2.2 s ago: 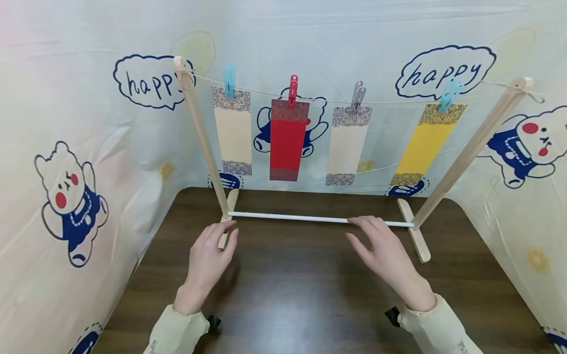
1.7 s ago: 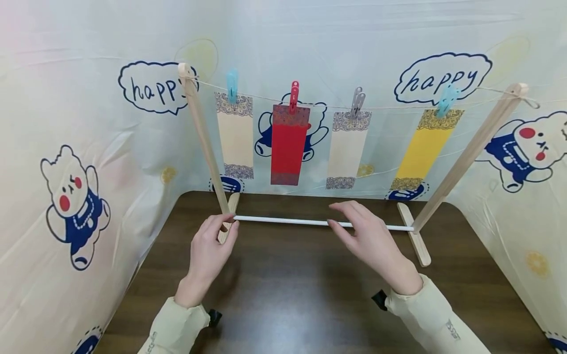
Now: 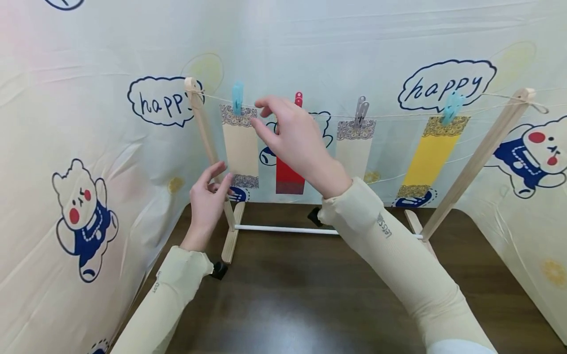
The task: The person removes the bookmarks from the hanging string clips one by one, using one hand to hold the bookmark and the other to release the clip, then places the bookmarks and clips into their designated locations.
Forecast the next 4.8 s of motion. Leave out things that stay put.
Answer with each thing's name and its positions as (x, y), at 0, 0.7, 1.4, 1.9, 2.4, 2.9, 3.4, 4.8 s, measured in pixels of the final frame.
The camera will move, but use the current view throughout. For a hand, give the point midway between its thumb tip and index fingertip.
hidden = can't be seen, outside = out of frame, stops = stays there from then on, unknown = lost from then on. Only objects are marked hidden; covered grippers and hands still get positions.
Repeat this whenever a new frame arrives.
cream bookmark with patterned ends: (241, 148) (241, 148) (242, 153) (238, 151) (238, 152) (234, 157) (231, 163) (243, 193)
light blue clothespin: (238, 97) (238, 97) (238, 101) (235, 100) (236, 100) (239, 91) (245, 94) (318, 158)
left hand: (220, 168) (224, 169) (224, 173) (220, 172) (218, 174) (214, 180) (212, 186) (222, 216)
right hand: (244, 113) (230, 93) (224, 85) (221, 92) (225, 89) (229, 82) (236, 88) (313, 157)

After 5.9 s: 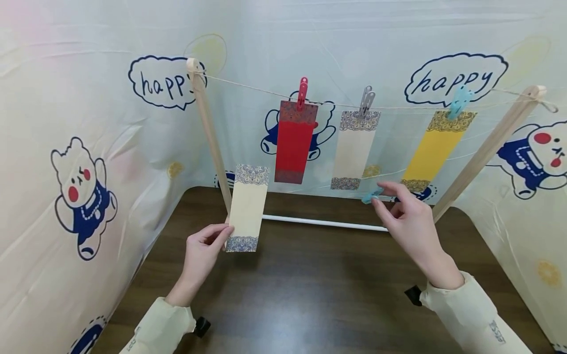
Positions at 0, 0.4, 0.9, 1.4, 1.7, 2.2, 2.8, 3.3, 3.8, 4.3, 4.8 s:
cream bookmark with patterned ends: (247, 208) (249, 220) (246, 228) (246, 236) (245, 240) (248, 251) (246, 254) (245, 257) (246, 259) (248, 260) (247, 265)
light blue clothespin: (372, 196) (382, 214) (400, 232) (403, 236) (404, 242) (406, 246) (401, 247) (400, 250) (401, 255) (400, 259) (400, 268)
left hand: (224, 229) (226, 240) (226, 246) (226, 251) (225, 254) (227, 262) (226, 266) (223, 269) (222, 270) (223, 271) (227, 263)
right hand: (367, 195) (377, 215) (394, 229) (400, 239) (402, 246) (402, 247) (400, 252) (398, 256) (398, 260) (398, 265) (399, 272)

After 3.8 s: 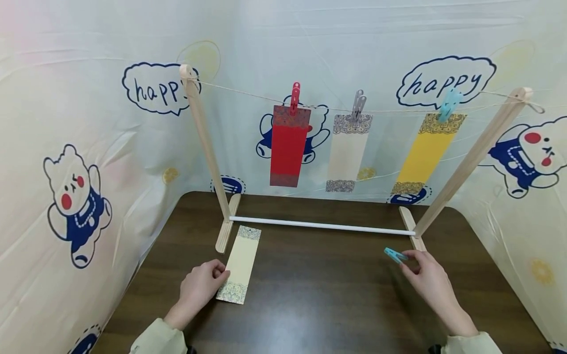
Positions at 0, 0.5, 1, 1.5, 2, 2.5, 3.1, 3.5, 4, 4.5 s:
light blue clothespin: (396, 256) (395, 260) (395, 268) (395, 274) (397, 279) (395, 278) (391, 276) stops
left hand: (218, 274) (219, 275) (223, 268) (226, 261) (230, 259) (232, 260) (235, 255) (241, 252) (249, 241) (254, 224)
right hand: (394, 261) (394, 266) (395, 273) (395, 280) (396, 285) (394, 283) (386, 266) (373, 256) (359, 236) (348, 217)

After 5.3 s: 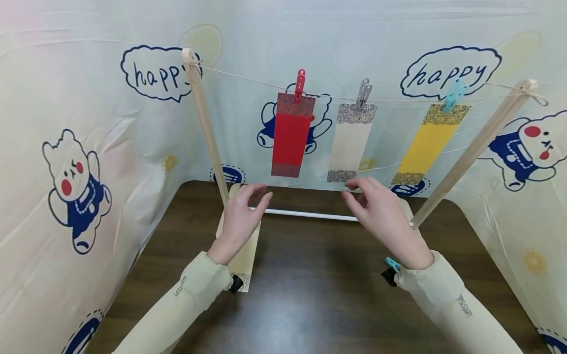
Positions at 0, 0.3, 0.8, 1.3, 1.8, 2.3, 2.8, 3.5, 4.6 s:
red bookmark with patterned ends: (291, 136) (291, 136) (291, 136) (291, 136) (291, 136) (292, 139) (291, 140) (293, 141) (292, 148)
left hand: (261, 191) (260, 178) (263, 163) (264, 155) (268, 154) (268, 156) (267, 159) (267, 161) (266, 168)
right hand: (337, 191) (332, 180) (325, 156) (317, 131) (309, 92) (293, 78) (288, 75) (293, 80) (299, 66)

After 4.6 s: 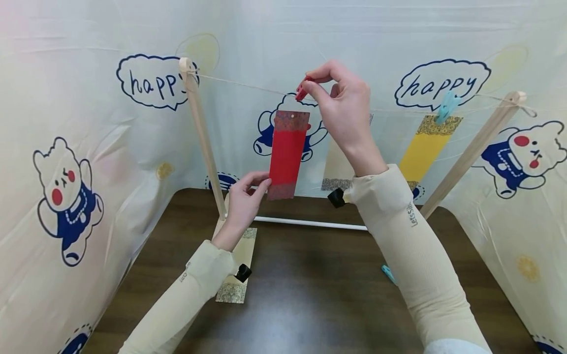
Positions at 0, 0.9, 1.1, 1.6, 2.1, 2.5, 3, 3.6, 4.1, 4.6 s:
red bookmark with patterned ends: (288, 155) (283, 174) (283, 177) (281, 185) (276, 196) (275, 208) (274, 220) (268, 230) (264, 240) (258, 248)
red clothespin: (304, 89) (328, 117) (332, 126) (341, 149) (349, 169) (355, 183) (366, 200) (364, 219) (371, 231) (374, 239)
left hand: (263, 176) (257, 195) (258, 200) (254, 206) (251, 216) (250, 227) (249, 238) (244, 250) (241, 259) (236, 264)
right hand: (295, 76) (320, 113) (324, 126) (332, 148) (340, 171) (346, 184) (355, 202) (364, 221) (372, 236) (374, 245)

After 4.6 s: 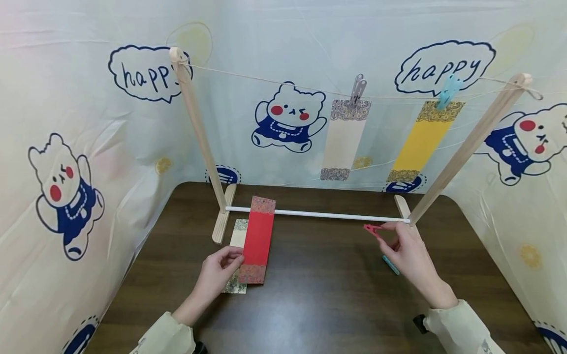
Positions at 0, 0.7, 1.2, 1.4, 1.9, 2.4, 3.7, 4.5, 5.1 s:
red bookmark with patterned ends: (258, 240) (250, 246) (245, 251) (244, 251) (243, 251) (244, 252) (255, 260) stops
red clothespin: (374, 230) (374, 236) (372, 239) (370, 240) (370, 244) (371, 248) (376, 265) stops
left hand: (236, 257) (230, 261) (224, 264) (224, 265) (221, 265) (220, 261) (229, 250) (242, 244) (270, 225)
right hand: (374, 236) (371, 240) (370, 241) (371, 243) (371, 247) (371, 252) (374, 272) (373, 250) (370, 219)

